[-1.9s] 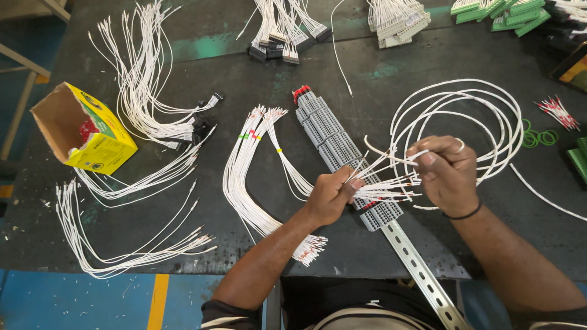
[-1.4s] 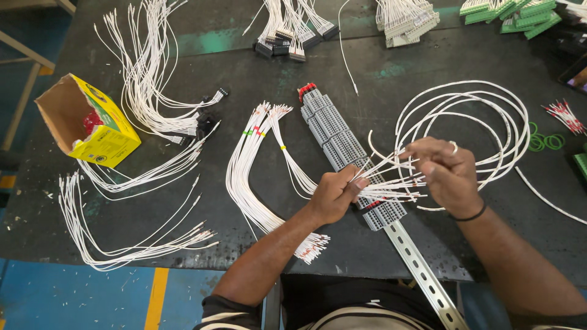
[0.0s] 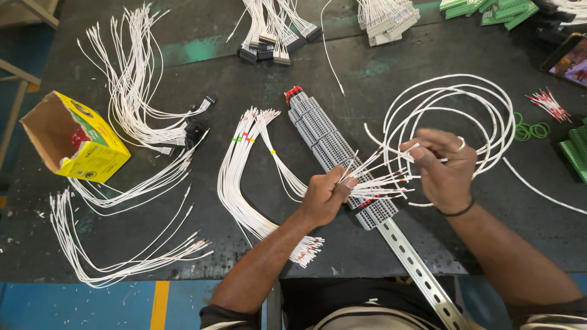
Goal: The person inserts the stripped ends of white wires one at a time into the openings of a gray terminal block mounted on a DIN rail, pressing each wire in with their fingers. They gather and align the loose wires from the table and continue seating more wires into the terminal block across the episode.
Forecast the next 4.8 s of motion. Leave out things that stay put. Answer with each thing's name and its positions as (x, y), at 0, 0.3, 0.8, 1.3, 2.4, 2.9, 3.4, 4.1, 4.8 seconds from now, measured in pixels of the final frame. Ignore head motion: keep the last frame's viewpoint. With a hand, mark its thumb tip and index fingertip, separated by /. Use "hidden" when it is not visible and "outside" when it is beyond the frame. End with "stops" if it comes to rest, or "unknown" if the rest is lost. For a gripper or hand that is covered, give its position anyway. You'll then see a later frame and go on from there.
short white marker sleeve tube: (387, 149) (389, 150) (385, 156) (379, 168) (401, 161) (384, 161) (381, 162) (385, 161) (389, 149)
right hand: (412, 153)/(418, 140) (412, 155)/(417, 146) (416, 153)/(407, 147) (412, 160)/(393, 165) (413, 153)/(414, 149) (411, 157)/(409, 151) (413, 160)/(410, 153) (407, 163)/(405, 157) (414, 146)/(409, 139)

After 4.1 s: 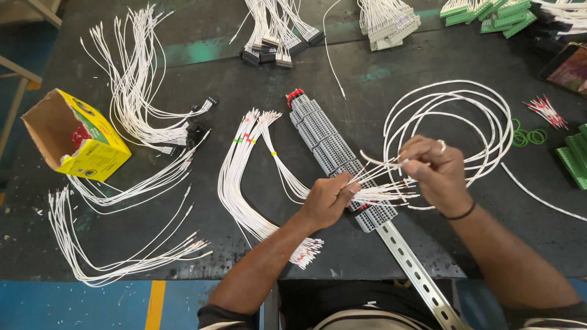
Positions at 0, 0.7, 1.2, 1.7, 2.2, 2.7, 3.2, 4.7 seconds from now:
short white marker sleeve tube: (384, 164) (388, 153) (385, 156) (386, 155) (396, 147) (388, 156) (385, 161) (389, 164)
right hand: (407, 166)/(404, 160) (413, 150)/(408, 143) (412, 156)/(410, 148) (413, 160)/(424, 147) (415, 159)/(427, 146) (411, 163)/(415, 144) (414, 162)/(416, 156) (412, 157)/(409, 152)

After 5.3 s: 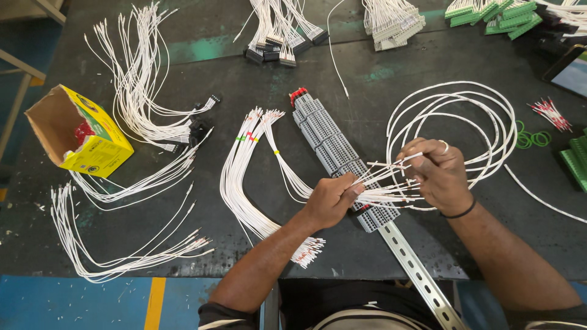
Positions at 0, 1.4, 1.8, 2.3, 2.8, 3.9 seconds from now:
short white marker sleeve tube: (391, 166) (392, 166) (403, 155) (404, 165) (401, 163) (406, 167)
right hand: (415, 158)/(411, 155) (428, 163)/(403, 166) (417, 161)/(409, 149) (409, 160)/(409, 158) (417, 154)/(418, 144) (423, 166)/(406, 159)

